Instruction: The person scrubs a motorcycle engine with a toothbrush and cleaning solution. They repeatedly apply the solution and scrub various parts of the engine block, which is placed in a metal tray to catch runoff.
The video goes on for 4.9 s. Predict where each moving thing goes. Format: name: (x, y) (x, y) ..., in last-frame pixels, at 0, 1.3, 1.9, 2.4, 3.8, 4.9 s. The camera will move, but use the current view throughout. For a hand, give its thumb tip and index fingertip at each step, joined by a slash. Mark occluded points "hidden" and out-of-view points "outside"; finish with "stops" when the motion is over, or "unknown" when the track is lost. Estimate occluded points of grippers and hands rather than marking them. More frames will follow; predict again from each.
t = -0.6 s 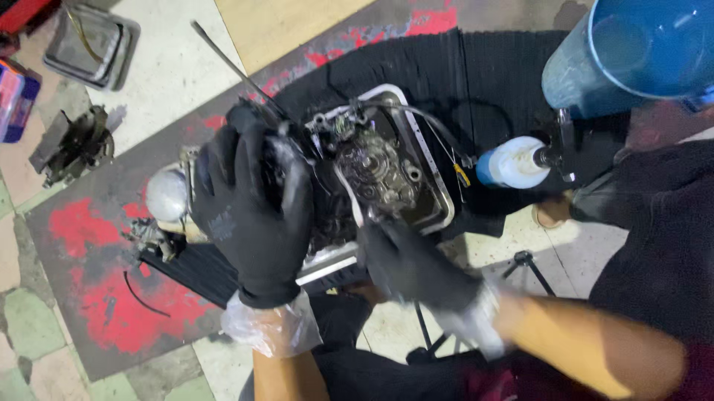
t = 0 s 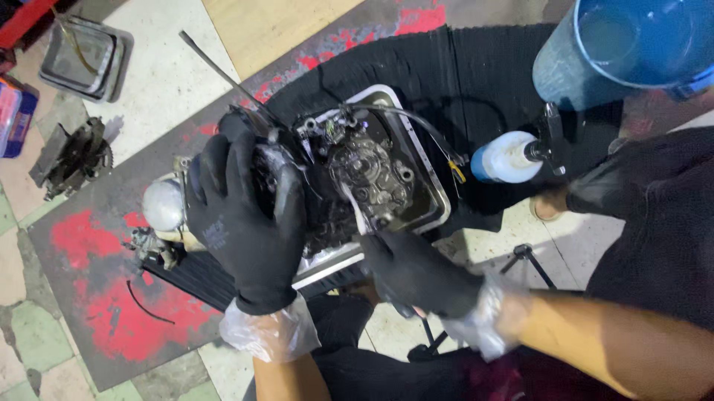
white and orange toothbrush: (360, 219) (352, 196) (349, 206) (355, 221) (373, 203) (374, 178)
motorcycle engine block: (306, 187) (305, 185) (304, 182) (308, 178) (301, 191) (265, 198)
left hand: (291, 166)/(245, 135) (290, 159)/(247, 130) (286, 161)/(241, 127) (293, 166)/(245, 121) (293, 159)/(245, 132) (290, 163)/(232, 126)
right hand: (359, 243)/(362, 246) (364, 273)/(373, 210) (365, 260)/(354, 223) (366, 267)/(351, 217) (431, 244)/(392, 205) (417, 155)/(366, 152)

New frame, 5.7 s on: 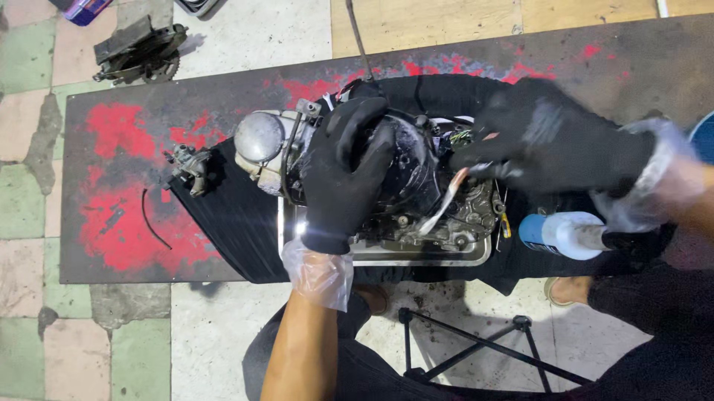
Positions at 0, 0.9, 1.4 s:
motorcycle engine block: (377, 167) (369, 178) (383, 186)
left hand: (387, 134)/(378, 105) (382, 131)/(372, 105) (403, 161)/(383, 122)
right hand: (495, 164)/(458, 155) (506, 167)/(493, 144) unknown

